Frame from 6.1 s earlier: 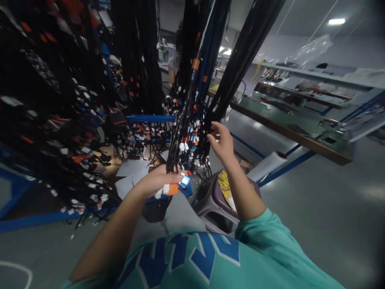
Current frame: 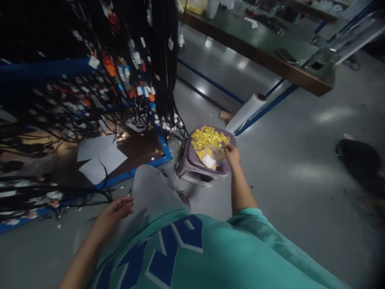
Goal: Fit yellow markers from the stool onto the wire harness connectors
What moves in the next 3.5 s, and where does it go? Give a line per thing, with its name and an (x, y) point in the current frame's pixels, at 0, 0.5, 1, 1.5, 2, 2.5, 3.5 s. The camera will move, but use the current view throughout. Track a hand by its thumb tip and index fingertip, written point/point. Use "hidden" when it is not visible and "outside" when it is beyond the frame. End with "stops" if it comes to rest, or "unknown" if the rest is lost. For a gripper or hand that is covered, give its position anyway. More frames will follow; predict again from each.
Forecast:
small yellow plastic marker: hidden hidden hidden (221, 144) (231, 161) (235, 163) (194, 128)
left hand: (135, 202)/(133, 200) (134, 201)/(132, 201) (137, 197)/(135, 196) (128, 151)/(126, 150) unknown

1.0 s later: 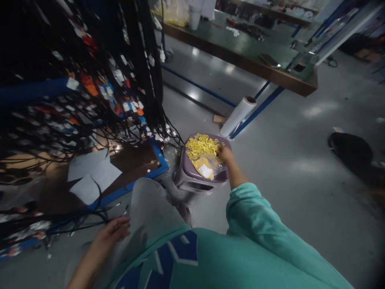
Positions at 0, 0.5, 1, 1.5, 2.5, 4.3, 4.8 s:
small yellow plastic marker: hidden (217, 151) (228, 168) (232, 170) (184, 146) hidden (100, 56)
left hand: (130, 221)/(129, 220) (116, 175)/(114, 173) unknown
right hand: (216, 149)/(218, 150) (218, 150)/(222, 152) (228, 169)/(230, 166) (231, 171)/(233, 169) (184, 150)/(191, 143) unknown

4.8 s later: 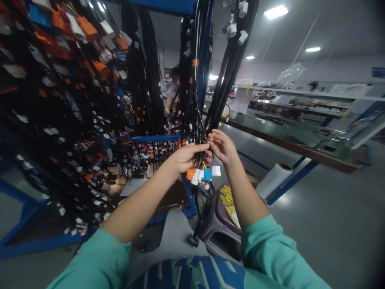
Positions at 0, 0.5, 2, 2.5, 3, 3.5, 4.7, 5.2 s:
black wire harness bundle with orange, white and blue connectors: (197, 138) (195, 140) (197, 148) (194, 145) stops
small yellow plastic marker: (212, 136) hidden hidden (225, 170) (222, 172) (215, 172) (211, 170) (209, 170)
left hand: (207, 147)/(210, 148) (205, 152)/(206, 148) (200, 164)/(211, 161) (201, 152)/(203, 157) (202, 157)/(208, 161) (203, 167)/(212, 162) (202, 165)/(208, 160) (198, 163)/(205, 160)
right hand: (211, 134)/(212, 131) (218, 166)/(216, 162) (215, 167)/(213, 171) (225, 174)/(222, 163) (221, 177)/(222, 169) (215, 175)/(217, 170) (212, 171)/(211, 169) (210, 171)/(208, 169)

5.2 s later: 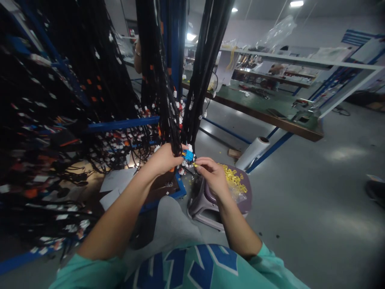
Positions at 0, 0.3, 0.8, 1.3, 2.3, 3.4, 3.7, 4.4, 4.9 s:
small yellow plastic marker: (196, 165) (194, 164) (194, 162) (196, 160) (204, 163) (198, 165) (196, 166) (194, 164) (190, 163)
left hand: (182, 160)/(191, 153) (180, 159)/(189, 152) (181, 160)/(190, 152) (185, 161)/(193, 153) (187, 160)/(192, 159) (186, 163)/(192, 160) (185, 162)/(188, 161) (188, 153)/(186, 158) (186, 149)/(189, 152)
right hand: (197, 166)/(195, 164) (195, 165)/(193, 163) (193, 163)/(193, 159) (195, 162)/(196, 157) (206, 164)/(205, 158) (197, 165)/(196, 154) (195, 167)/(194, 156) (192, 166)/(194, 156) (189, 166)/(189, 156)

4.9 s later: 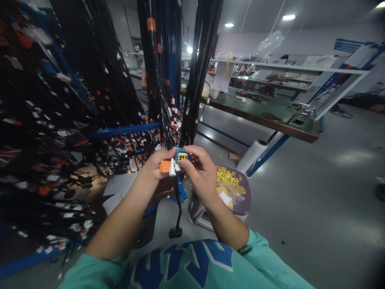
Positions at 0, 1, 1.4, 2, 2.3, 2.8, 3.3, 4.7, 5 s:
small yellow plastic marker: (182, 157) (189, 158) (187, 161) (186, 162) (186, 160) (184, 163) (187, 162) (185, 162) (193, 157)
right hand: (182, 159)/(181, 151) (193, 159)/(188, 155) (190, 160)/(185, 160) (186, 159)/(187, 155) (184, 162)/(184, 153) (183, 162)/(187, 156) (189, 159)/(186, 154) (186, 161)/(186, 154) (192, 156)/(191, 149)

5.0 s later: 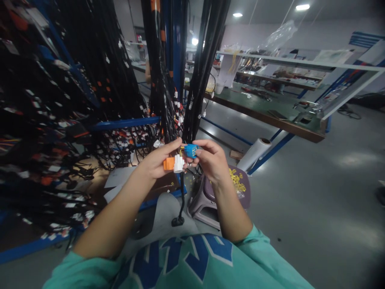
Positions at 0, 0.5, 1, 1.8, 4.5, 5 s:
left hand: (185, 145)/(190, 150) (181, 152)/(185, 151) (179, 156)/(181, 151) (158, 156)/(160, 155) unknown
right hand: (194, 151)/(193, 144) (195, 159)/(193, 150) (202, 155)/(196, 153) (202, 148)/(200, 147) (243, 185)/(244, 185) (246, 180)/(245, 181)

